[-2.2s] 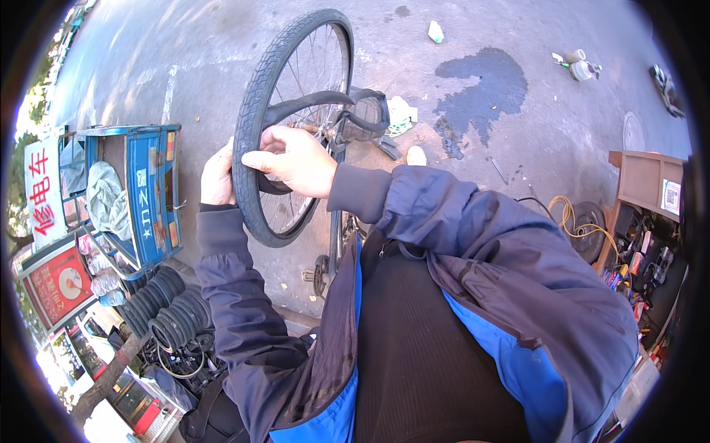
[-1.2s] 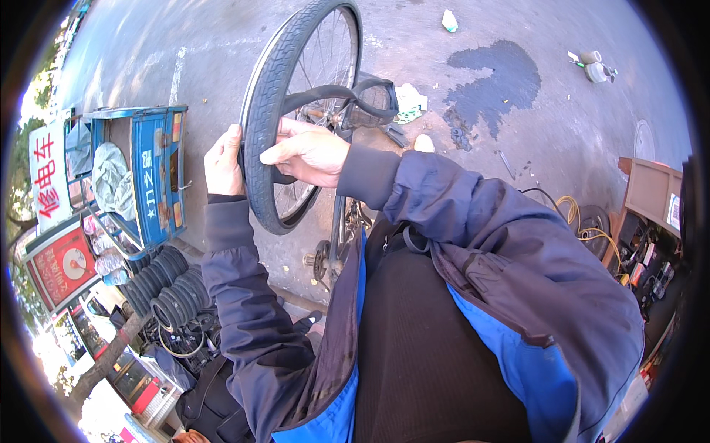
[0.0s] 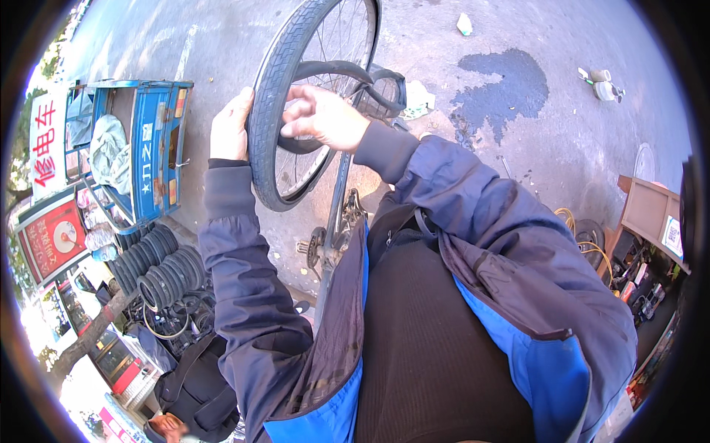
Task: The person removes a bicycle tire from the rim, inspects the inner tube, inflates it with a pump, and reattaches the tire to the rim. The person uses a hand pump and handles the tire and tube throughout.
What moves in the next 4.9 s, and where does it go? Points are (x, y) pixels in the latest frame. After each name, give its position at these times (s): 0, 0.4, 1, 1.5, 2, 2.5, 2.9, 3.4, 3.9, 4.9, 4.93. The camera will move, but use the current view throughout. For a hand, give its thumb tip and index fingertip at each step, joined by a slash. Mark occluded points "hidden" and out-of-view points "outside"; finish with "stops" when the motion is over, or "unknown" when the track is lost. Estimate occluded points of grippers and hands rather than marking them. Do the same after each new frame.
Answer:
black rubber inner tube: (324, 70) (330, 112) (396, 130) (398, 165) (386, 176) (386, 166) (388, 162) (388, 161) (391, 161) (383, 178) (383, 179)
left hand: (247, 92)/(262, 94) (254, 88)/(266, 88) (227, 127)/(228, 124) (378, 163)/(387, 155) (368, 183)/(373, 178) (348, 181)/(354, 175) (347, 179)/(355, 173) (337, 174)/(352, 172) (335, 175)/(353, 171) (366, 189)/(372, 183) (366, 190)/(372, 183)
right hand: (289, 131)/(280, 102) (329, 101)/(326, 98) (433, 136)/(427, 125) (424, 200)/(413, 189) (402, 142)/(385, 170) (417, 110)/(408, 108) (420, 113)/(417, 110) (424, 122)/(420, 119) (425, 123)/(421, 121) (423, 146)/(417, 144) (423, 148)/(419, 149)

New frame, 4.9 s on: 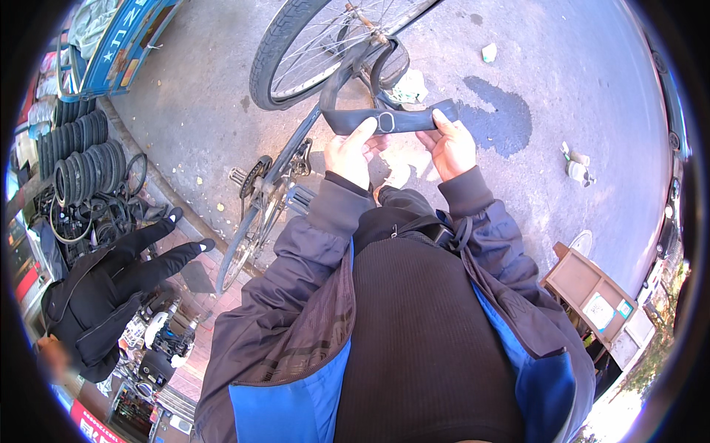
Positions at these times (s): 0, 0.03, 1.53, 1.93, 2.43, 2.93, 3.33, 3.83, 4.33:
black rubber inner tube: (386, 122) (386, 122) (385, 142) (388, 144) (389, 141) (368, 145) (361, 147) (427, 68) (383, 90)
left hand: (367, 122)/(372, 121) (368, 123)/(373, 121) (384, 149)/(388, 149) (388, 151)/(392, 152) (384, 149)/(392, 156) (355, 135)/(366, 136) (303, 88)/(316, 89) (278, 98)/(283, 91) (256, 154)/(257, 150)
right hand: (440, 111)/(433, 108) (440, 114)/(432, 114) (400, 161)/(389, 158) (403, 162)/(392, 162) (406, 166)/(398, 164) (394, 178)/(396, 172) (396, 188)/(402, 176) (576, 70)/(579, 56) (494, 36)/(493, 21)

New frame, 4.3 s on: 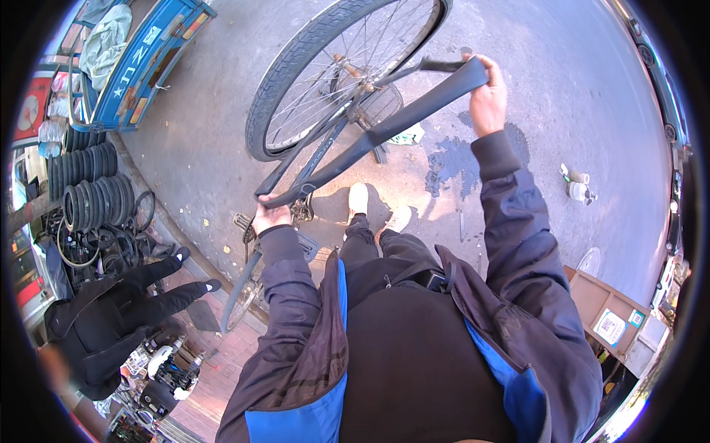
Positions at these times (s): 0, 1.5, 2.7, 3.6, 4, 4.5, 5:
black rubber inner tube: (372, 138) (373, 162) (367, 257) (333, 220) (326, 201) (324, 185) (334, 172)
left hand: (258, 201)/(258, 197) (261, 205)/(267, 201) (352, 258)/(360, 263) (352, 260)/(361, 253) (343, 237)/(345, 232) (338, 218)/(335, 220) (471, 238)/(454, 234)
right hand: (473, 73)/(471, 57) (481, 84)/(481, 79) (438, 231)/(437, 235) (441, 296)/(442, 293) (440, 335)/(437, 337) (470, 335)/(466, 335) (490, 357)/(489, 357)

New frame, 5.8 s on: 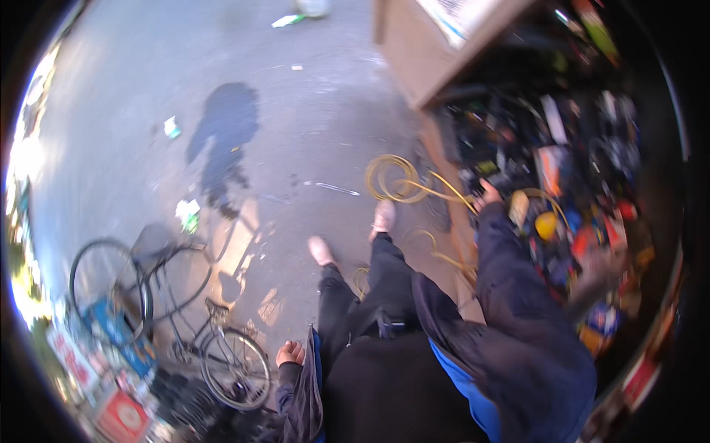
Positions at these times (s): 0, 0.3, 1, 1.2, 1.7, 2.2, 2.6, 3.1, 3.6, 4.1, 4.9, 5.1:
black rubber inner tube: (200, 282) (200, 282) (200, 282) (200, 282) (200, 282) (200, 282) (200, 282) (190, 285) (204, 296) (218, 300) (188, 328) (175, 332)
tire inflator with pressure gauge and hose: hidden hidden (345, 183) (212, 251) (193, 313) (165, 320) (150, 306) (150, 288) (154, 303) (154, 298) (157, 337) (157, 344)
left hand: (285, 342)/(288, 341) (294, 323)/(294, 321) (277, 322)/(279, 319) (246, 337)/(250, 332) (189, 367)/(187, 359) (161, 318)/(163, 312) (154, 303)/(156, 298) (172, 303)/(174, 305) (180, 305)/(185, 303) (193, 313)/(194, 308) (166, 352)/(166, 342) (157, 357)/(156, 347)
right hand: (480, 184)/(477, 187) (504, 178)/(499, 180) (355, 226)/(362, 223) (261, 291)/(272, 289) (228, 297)/(233, 293) (159, 299)/(162, 294) (146, 311)/(148, 309) (142, 284)/(146, 285) (150, 300)/(152, 299) (153, 298)/(152, 294) (153, 335)/(152, 331) (157, 346)/(157, 343)

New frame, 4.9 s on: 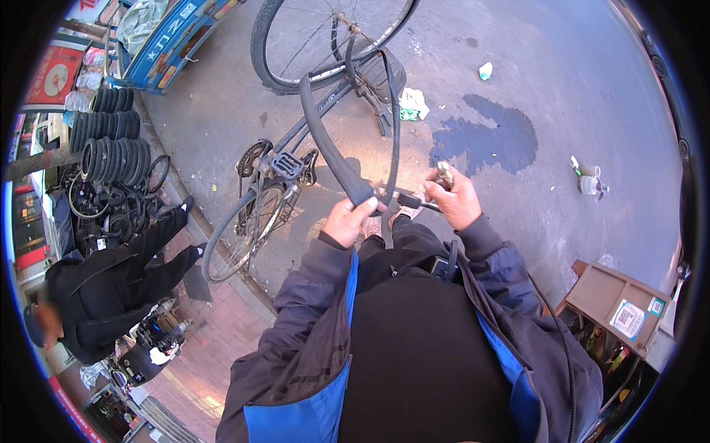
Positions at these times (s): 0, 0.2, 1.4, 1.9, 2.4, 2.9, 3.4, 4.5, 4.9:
black rubber inner tube: (357, 188) (349, 174) (354, 166) (353, 162) (352, 166) (348, 179) (316, 167) (323, 198) (305, 180)
tire inflator with pressure gauge and hose: (427, 194) (405, 192) (390, 197) (382, 207) (378, 215) (375, 227) (385, 205) (425, 216) (456, 218)
left hand: (372, 201)/(375, 186) (364, 190)/(372, 176) (365, 175)/(377, 175) (361, 167)/(384, 187) (361, 169)/(384, 198) (384, 192)/(377, 202) (353, 173)/(349, 183) (300, 169)/(292, 188) (310, 174)/(307, 192)
right hand: (428, 185)/(429, 180) (397, 192)/(397, 186) (387, 211)/(384, 208) (384, 221)/(381, 215) (380, 231)/(380, 228) (371, 247)/(368, 211) (419, 194)/(409, 176) (426, 233)/(436, 214) (452, 238)/(468, 218)

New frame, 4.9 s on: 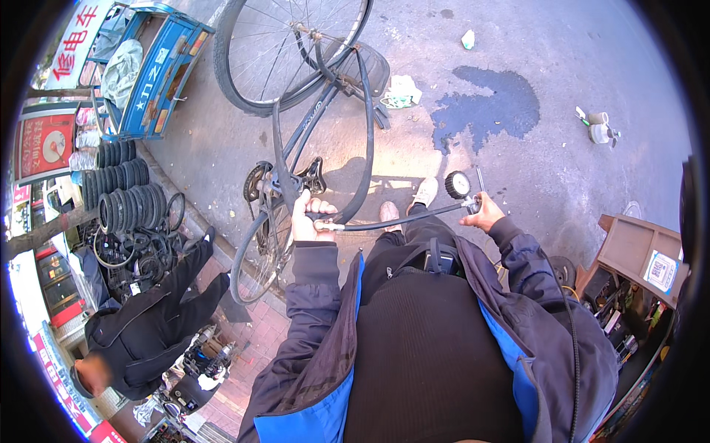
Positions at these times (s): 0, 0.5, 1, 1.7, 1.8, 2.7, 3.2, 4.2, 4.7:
black rubber inner tube: (305, 194) (371, 185) (397, 166) (443, 194) (440, 195) (344, 129) (320, 167) (332, 181) (349, 134)
tire inflator with pressure gauge and hose: (460, 202) (494, 218) (446, 212) (449, 247) (448, 247) (598, 142) (467, 142) (422, 182) (431, 173)
left hand: (304, 190)/(304, 208) (327, 187)/(342, 193) (394, 207)/(400, 212) (416, 214)/(427, 206) (413, 216)/(423, 206) (365, 114)/(387, 108) (357, 173)/(364, 168) (350, 175)/(350, 179) (365, 134)/(366, 132)
right hand: (464, 221)/(477, 197) (486, 239)/(510, 218) (478, 259)/(489, 241) (479, 286)/(473, 270) (481, 287)/(474, 270) (618, 165)/(591, 147) (481, 160)/(493, 157) (408, 186)/(413, 191) (420, 176)/(428, 178)

